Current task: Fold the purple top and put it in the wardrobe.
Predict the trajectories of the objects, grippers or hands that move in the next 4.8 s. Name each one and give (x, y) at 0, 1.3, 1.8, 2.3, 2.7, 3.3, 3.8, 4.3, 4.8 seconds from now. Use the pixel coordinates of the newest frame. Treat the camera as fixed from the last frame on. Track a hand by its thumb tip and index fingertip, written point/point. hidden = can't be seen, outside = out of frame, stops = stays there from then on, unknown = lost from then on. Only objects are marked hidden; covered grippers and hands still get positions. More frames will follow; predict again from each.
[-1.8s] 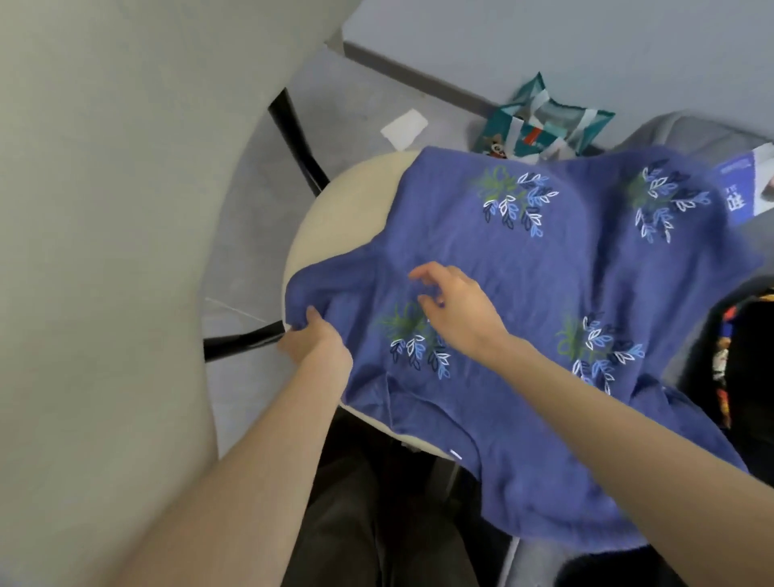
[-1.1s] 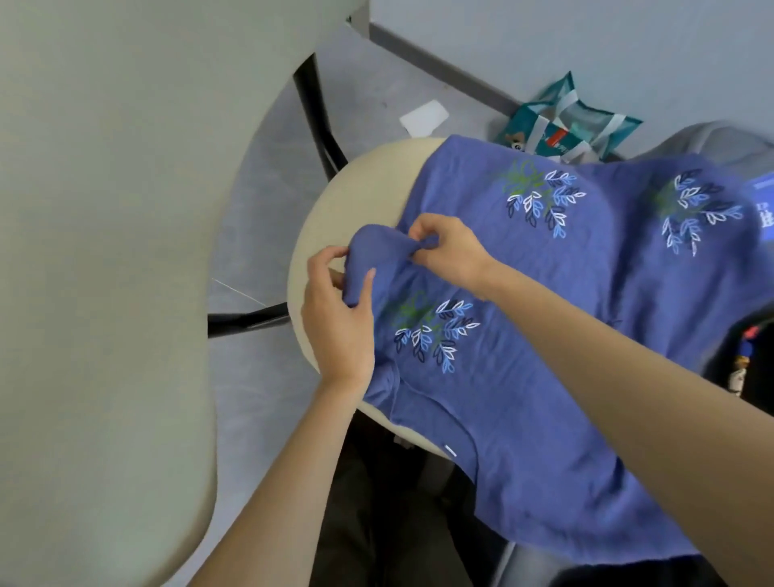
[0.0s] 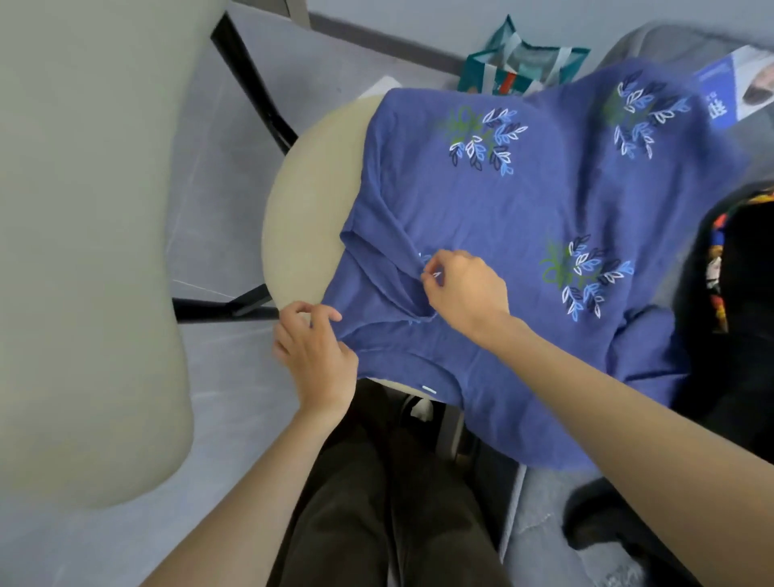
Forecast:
purple embroidered top: (520, 242) (511, 247) (535, 262) (545, 264) (537, 251) (516, 251) (495, 260) (489, 253) (488, 255)
left hand: (326, 355)/(333, 320) (568, 363)/(573, 345) (675, 464)/(619, 393) (651, 416)/(649, 412) (524, 365)/(511, 379) (397, 377)/(428, 322) (353, 367)/(376, 306) (380, 374)/(380, 305) (355, 319)/(379, 298)
right hand: (433, 270)/(434, 274) (662, 348)/(672, 326) (677, 330)/(696, 335) (713, 340)/(731, 340) (619, 303)/(629, 276) (534, 393)/(524, 343) (473, 408)/(492, 354) (462, 406)/(489, 353) (438, 394)/(485, 351)

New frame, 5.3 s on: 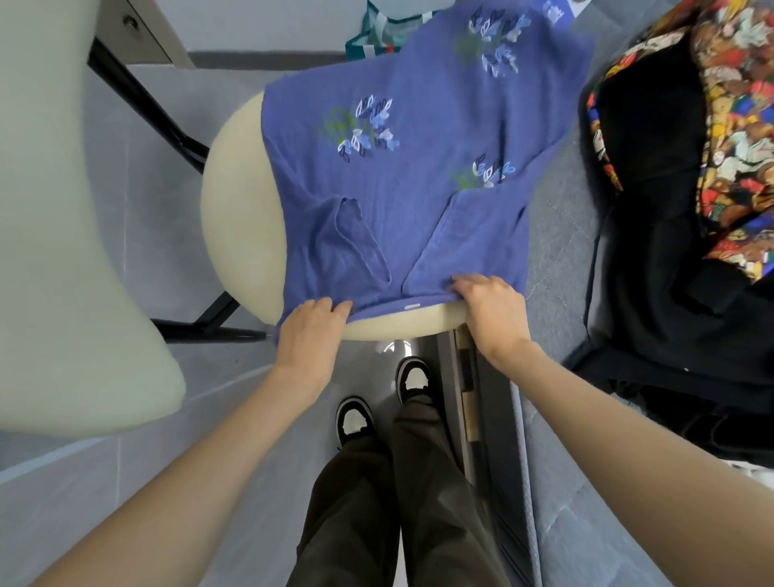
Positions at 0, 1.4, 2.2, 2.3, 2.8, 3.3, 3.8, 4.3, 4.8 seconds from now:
purple embroidered top: (411, 182) (394, 185) (409, 210) (409, 210) (406, 190) (407, 194) (378, 205) (348, 202) (347, 155)
left hand: (321, 328)/(344, 290) (359, 311)/(346, 246) (293, 277)/(304, 286) (286, 237)/(299, 244) (334, 183)/(336, 136) (392, 162)/(381, 123) (323, 225)/(310, 233) (352, 271)/(335, 271) (322, 185)/(281, 177)
right hand: (479, 302)/(457, 285) (471, 289)/(446, 228) (544, 266)/(518, 260) (549, 219)/(528, 218) (464, 157)/(453, 114) (448, 258)/(432, 213) (441, 188)/(424, 185) (403, 257)/(427, 254) (428, 160)/(428, 130)

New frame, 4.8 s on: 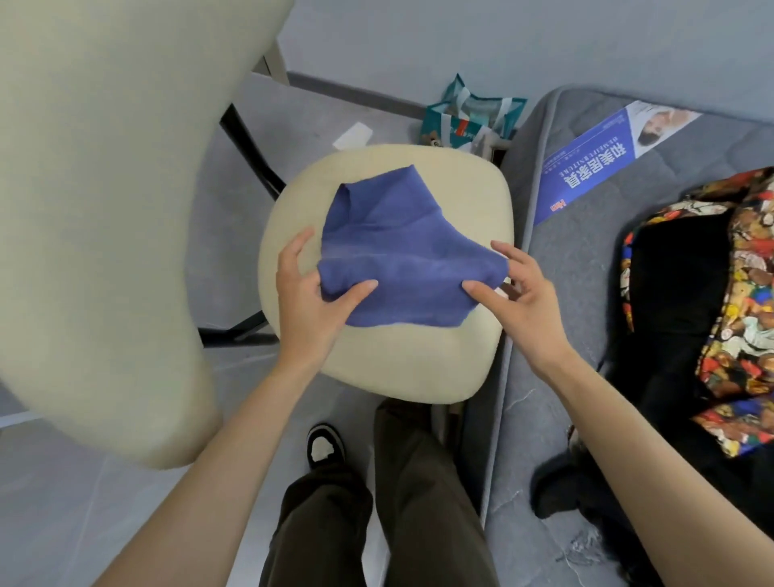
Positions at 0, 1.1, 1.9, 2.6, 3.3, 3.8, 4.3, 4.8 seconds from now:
purple embroidered top: (399, 260) (435, 249) (427, 294) (425, 307) outside hidden hidden hidden
left hand: (372, 279)/(340, 258) (397, 211)/(379, 180) (403, 247)/(368, 225) (381, 287)/(365, 290) outside unknown
right hand: (465, 283)/(471, 265) (492, 214)/(503, 189) (458, 256)/(499, 239) (460, 265)/(472, 262) outside unknown

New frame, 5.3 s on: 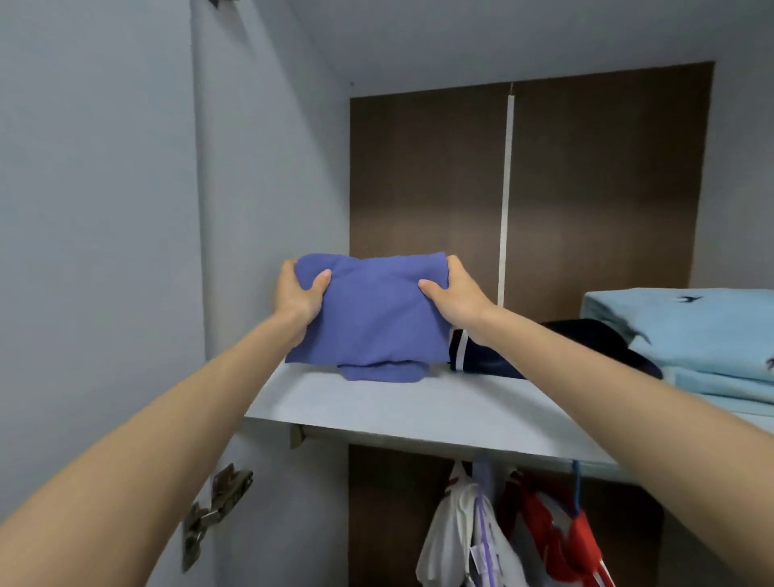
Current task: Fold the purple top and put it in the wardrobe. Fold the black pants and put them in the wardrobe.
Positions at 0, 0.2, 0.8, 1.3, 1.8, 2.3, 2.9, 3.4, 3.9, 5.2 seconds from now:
purple embroidered top: (373, 315) (376, 305) (372, 350) (371, 341) (352, 343) (352, 343) hidden hidden hidden hidden
left hand: (327, 268)/(307, 265) (338, 265)/(325, 262) (362, 324)/(356, 322) (357, 325)/(360, 311) (391, 305)/(397, 275) outside/(712, 531) unknown
right hand: (422, 276)/(430, 269) (420, 281)/(426, 273) (380, 339)/(386, 332) (380, 337)/(389, 320) (452, 332)/(435, 309) outside unknown

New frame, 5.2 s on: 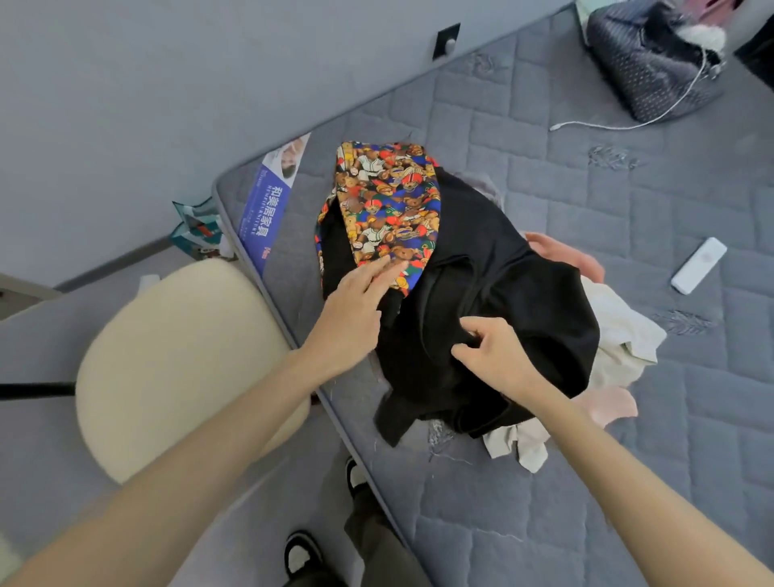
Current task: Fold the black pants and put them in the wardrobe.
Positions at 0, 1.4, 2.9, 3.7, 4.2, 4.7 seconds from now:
black garment with colorful bear print: (453, 284) (354, 364) hidden outside outside (175, 332)
left hand: (377, 308)/(399, 256) (142, 409)/(139, 393) unknown
right hand: (459, 347)/(452, 340) (358, 393)/(352, 369) outside (61, 147)/(41, 125) (73, 163)/(62, 133) (296, 324)/(299, 329)

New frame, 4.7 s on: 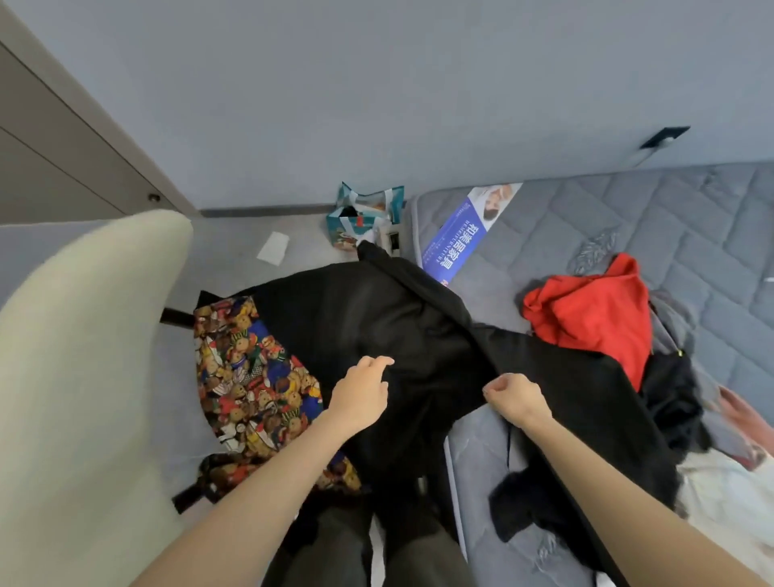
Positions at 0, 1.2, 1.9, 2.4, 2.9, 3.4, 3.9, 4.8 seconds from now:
black garment with colorful bear print: (387, 357) (419, 376) (409, 375) (384, 364) (377, 377) (375, 379) (359, 382) (407, 398)
left hand: (386, 378)/(391, 355) (460, 432)/(455, 403) (363, 368)/(388, 384) (382, 336)/(374, 350) (310, 428)/(307, 429) (461, 465)/(429, 402) (406, 403)/(405, 428) (444, 484)/(471, 439)
right hand: (494, 396)/(487, 398) (549, 443)/(572, 396) (503, 331)/(491, 326) (491, 378)/(512, 376) (516, 373)/(525, 365) (506, 364)/(498, 366) (465, 357)/(470, 356) (564, 400)/(562, 400)

